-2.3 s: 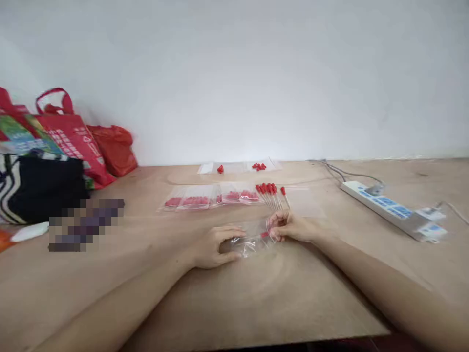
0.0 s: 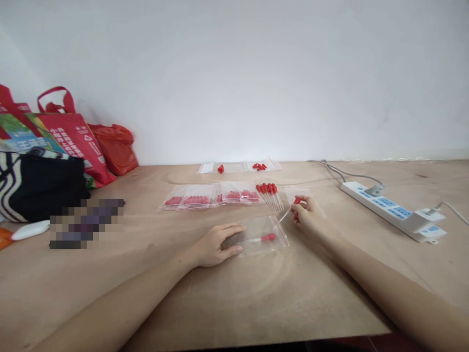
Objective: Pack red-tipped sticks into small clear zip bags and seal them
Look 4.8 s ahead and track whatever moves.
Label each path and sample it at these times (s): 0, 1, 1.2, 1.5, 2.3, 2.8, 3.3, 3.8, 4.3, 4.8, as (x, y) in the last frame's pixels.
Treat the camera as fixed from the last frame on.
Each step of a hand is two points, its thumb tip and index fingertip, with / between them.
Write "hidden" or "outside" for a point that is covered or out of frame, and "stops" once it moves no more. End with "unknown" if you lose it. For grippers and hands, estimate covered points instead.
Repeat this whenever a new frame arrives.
red-tipped stick: (289, 209) (262, 228) (256, 231) (257, 233) (257, 233) (257, 233) (257, 233) hidden hidden hidden
red-tipped stick: hidden (278, 196) (278, 196) (278, 196) (283, 192) (283, 207) (268, 216) (258, 229) stops
left hand: (241, 249)/(247, 230) (241, 248)/(247, 227) (241, 249)/(246, 233) (240, 248)/(238, 240) (240, 248)/(239, 241) (241, 248)/(244, 237) (241, 248)/(246, 228) (241, 248)/(246, 229) (242, 249)/(247, 233) (240, 246)/(240, 240)
right hand: (291, 205)/(296, 199) (268, 228)/(265, 229) (269, 226)/(268, 229) (282, 196)/(283, 195) (283, 189)/(287, 178) (284, 204)/(288, 196) (270, 213)/(277, 211) (266, 230)/(267, 227) (266, 230)/(262, 235) (281, 198)/(282, 199)

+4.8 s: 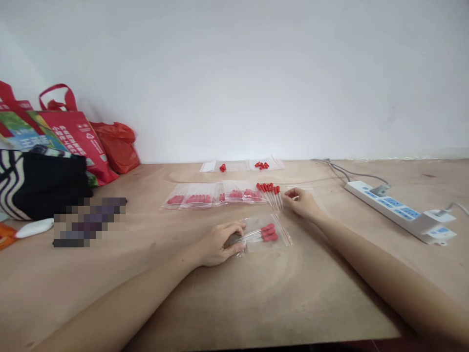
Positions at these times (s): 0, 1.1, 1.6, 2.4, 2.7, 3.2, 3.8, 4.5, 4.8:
red-tipped stick: (280, 197) (292, 204) (293, 205) (283, 210) (282, 212) (262, 227) (258, 229) stops
left hand: (243, 246)/(244, 240) (245, 248)/(248, 236) (245, 249)/(249, 235) (245, 249)/(249, 233) (245, 250)/(249, 234) (245, 248)/(250, 232) (245, 248)/(252, 233) (244, 250)/(253, 237) (244, 250)/(253, 237)
right hand: (284, 198)/(285, 198) (289, 198)/(296, 191) (292, 197)/(296, 193) (282, 204)/(289, 202) (283, 204)/(288, 201) (270, 220)/(273, 218) (278, 208)/(280, 208) (275, 196)/(275, 192) (279, 192)/(287, 179)

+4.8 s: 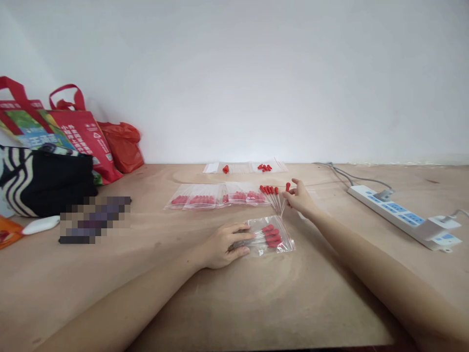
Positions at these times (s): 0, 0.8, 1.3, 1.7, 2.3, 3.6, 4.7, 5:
red-tipped stick: (286, 197) (290, 211) (291, 209) (289, 212) (291, 213) (279, 225) (268, 232) hidden
right hand: (283, 195)/(291, 181) (285, 208)/(288, 198) (287, 205)/(293, 197) (284, 208)/(290, 199) (288, 207)/(298, 201) (284, 220)/(285, 220) (275, 230)/(281, 229) (274, 230)/(280, 224)

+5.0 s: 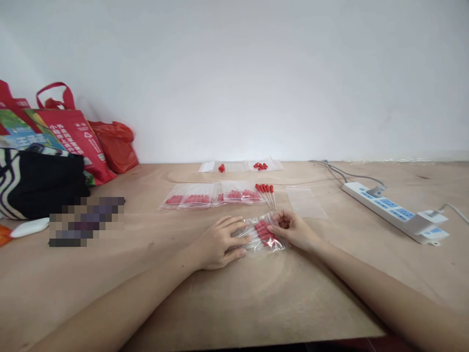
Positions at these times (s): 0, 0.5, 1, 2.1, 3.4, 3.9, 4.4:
clear zip bag: (260, 235) (263, 241) (278, 219) (258, 196) (263, 195) stops
red-tipped stick: hidden (272, 194) (272, 194) hidden (288, 198) (289, 199) (333, 199)
left hand: (244, 253)/(252, 242) (244, 254)/(257, 237) (244, 253)/(254, 229) (244, 254)/(253, 231) (244, 253)/(253, 234) (255, 238)/(260, 228) (256, 237)/(261, 228)
right hand: (268, 228)/(274, 222) (268, 235)/(265, 236) (294, 199)/(299, 211) (270, 194)/(268, 195) (287, 206)/(286, 209) (293, 198)/(294, 201) (342, 171)/(335, 184)

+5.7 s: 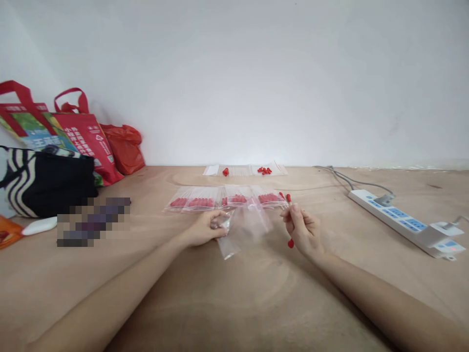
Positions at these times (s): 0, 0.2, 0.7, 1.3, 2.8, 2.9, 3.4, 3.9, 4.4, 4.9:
clear zip bag: (243, 229) (228, 231) (231, 231) (231, 232) (231, 235) (231, 235) (241, 233) (242, 235) (249, 234) (254, 234)
red-tipped stick: (292, 235) (282, 227) (261, 231) (266, 239) (276, 230) (274, 231) (271, 231) (263, 231) (253, 237) (255, 235)
left hand: (232, 233)/(230, 219) (216, 229)/(218, 214) (248, 246)/(249, 224) (249, 247)/(250, 224) (245, 244)/(248, 222) (245, 244)/(248, 222) (257, 243)/(260, 224) (234, 244)/(241, 232) (245, 243)/(251, 232) (238, 243)/(242, 236)
right hand: (291, 208)/(281, 221) (279, 217)/(275, 236) (263, 232)/(259, 234) (264, 239)/(254, 232) (276, 231)/(269, 229) (271, 232)/(264, 228) (272, 237)/(267, 237) (269, 234)/(267, 231) (267, 239)/(262, 221) (284, 198)/(291, 200)

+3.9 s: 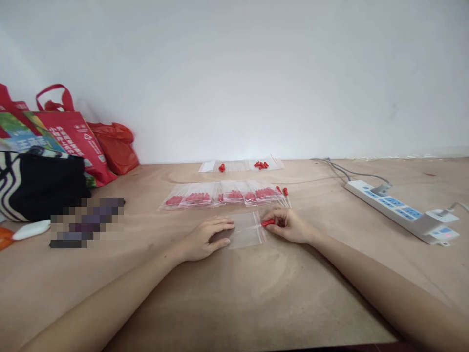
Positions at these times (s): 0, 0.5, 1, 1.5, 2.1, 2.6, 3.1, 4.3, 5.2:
clear zip bag: (238, 231) (246, 230) (250, 229) stops
red-tipped stick: (259, 226) (250, 232) stops
red-tipped stick: (287, 198) (287, 198) (287, 197) (286, 207) (273, 212) (285, 207) (262, 217) (249, 226) (249, 226)
red-tipped stick: (281, 195) (281, 195) (281, 195) (281, 195) (281, 195) (281, 195) (281, 195) (293, 195) (277, 209)
left hand: (230, 240)/(237, 228) (242, 239)/(248, 227) (234, 239)/(238, 232) (233, 240)/(238, 232) (233, 241)/(237, 225) (233, 241)/(237, 224) (234, 240)/(238, 223) (234, 241)/(240, 230) (234, 240)/(239, 225)
right hand: (265, 228)/(263, 225) (263, 233)/(259, 216) (281, 192)/(288, 194) (294, 189)/(298, 188) (281, 200)/(288, 201) (297, 194)/(303, 195) (266, 215)/(272, 214) (286, 201)/(289, 193) (277, 201)/(284, 203)

